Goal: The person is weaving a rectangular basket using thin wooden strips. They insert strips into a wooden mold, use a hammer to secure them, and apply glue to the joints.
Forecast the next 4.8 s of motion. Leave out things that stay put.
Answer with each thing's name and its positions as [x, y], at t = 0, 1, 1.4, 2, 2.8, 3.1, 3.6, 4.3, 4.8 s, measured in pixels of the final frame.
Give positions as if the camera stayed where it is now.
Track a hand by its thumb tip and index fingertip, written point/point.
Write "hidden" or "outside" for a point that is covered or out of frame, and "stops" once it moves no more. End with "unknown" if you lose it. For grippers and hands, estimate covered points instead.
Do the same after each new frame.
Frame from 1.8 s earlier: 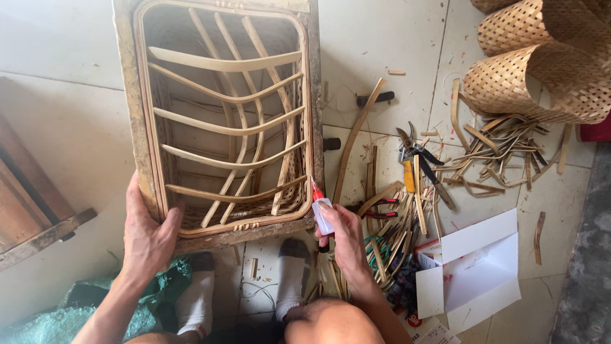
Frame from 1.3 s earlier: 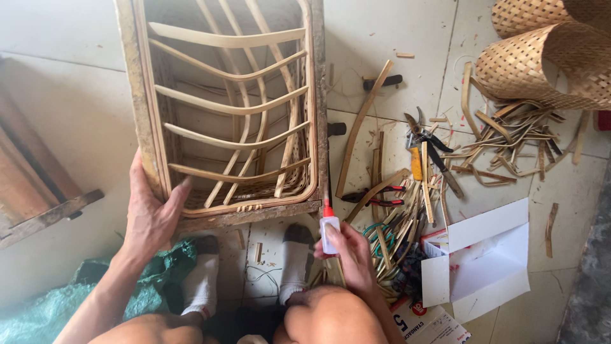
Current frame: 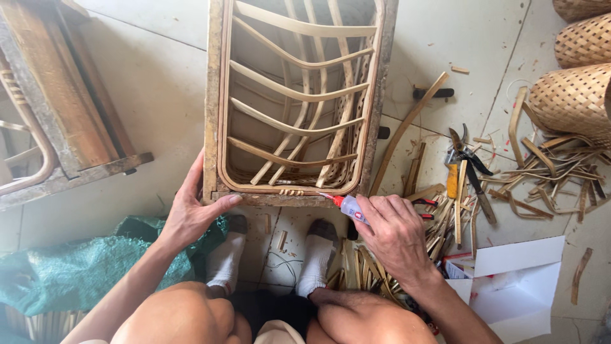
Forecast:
small glue bottle with red nozzle: [351, 207] [312, 207] [296, 210] [277, 209] [229, 139] [224, 138] [227, 142] [223, 144] [242, 87]
left hand: [238, 199]/[209, 144] [228, 203]/[210, 148] [226, 204]/[211, 149] [226, 204]/[211, 150] [243, 204]/[210, 155] [244, 204]/[210, 156] [245, 205]/[211, 155] [247, 202]/[212, 154] [250, 198]/[215, 149]
right hand: [359, 220]/[360, 195] [320, 221]/[319, 196] [299, 221]/[299, 198] [280, 219]/[284, 198] [244, 133]/[222, 121] [235, 132]/[215, 121] [240, 137]/[217, 124] [235, 137]/[215, 125] [251, 77]/[234, 68]

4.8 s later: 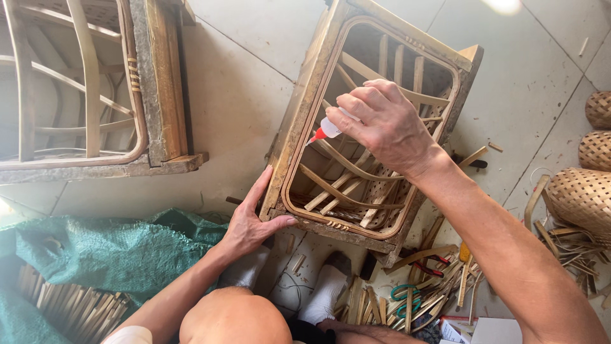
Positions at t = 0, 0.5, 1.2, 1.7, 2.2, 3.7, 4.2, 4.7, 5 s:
small glue bottle with red nozzle: [330, 127] [348, 100] [365, 67] [382, 25] [398, 0] [424, 33] [438, 47] [450, 61] [474, 70]
left hand: [292, 223]/[268, 167] [296, 222]/[273, 166] [299, 217]/[276, 162] [298, 214]/[277, 160] [299, 211]/[277, 157] [299, 209]/[280, 156] [298, 207]/[279, 155] stops
right hand: [340, 121]/[331, 110] [357, 92]/[352, 80] [379, 60]/[369, 48] [392, 16]/[385, 8] [397, 3]/outside [423, 46]/[436, 21] [434, 58]/[450, 39] [448, 70]/[461, 55] [467, 81]/[487, 62]

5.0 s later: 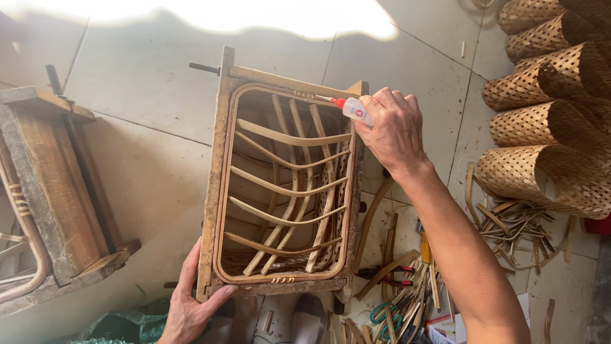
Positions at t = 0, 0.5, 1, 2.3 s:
small glue bottle with red nozzle: [354, 109] [367, 114] [379, 121] [364, 173]
right hand: [353, 119]/[362, 100] [369, 122]/[375, 108] [383, 128]/[388, 117] [371, 172]/[357, 179]

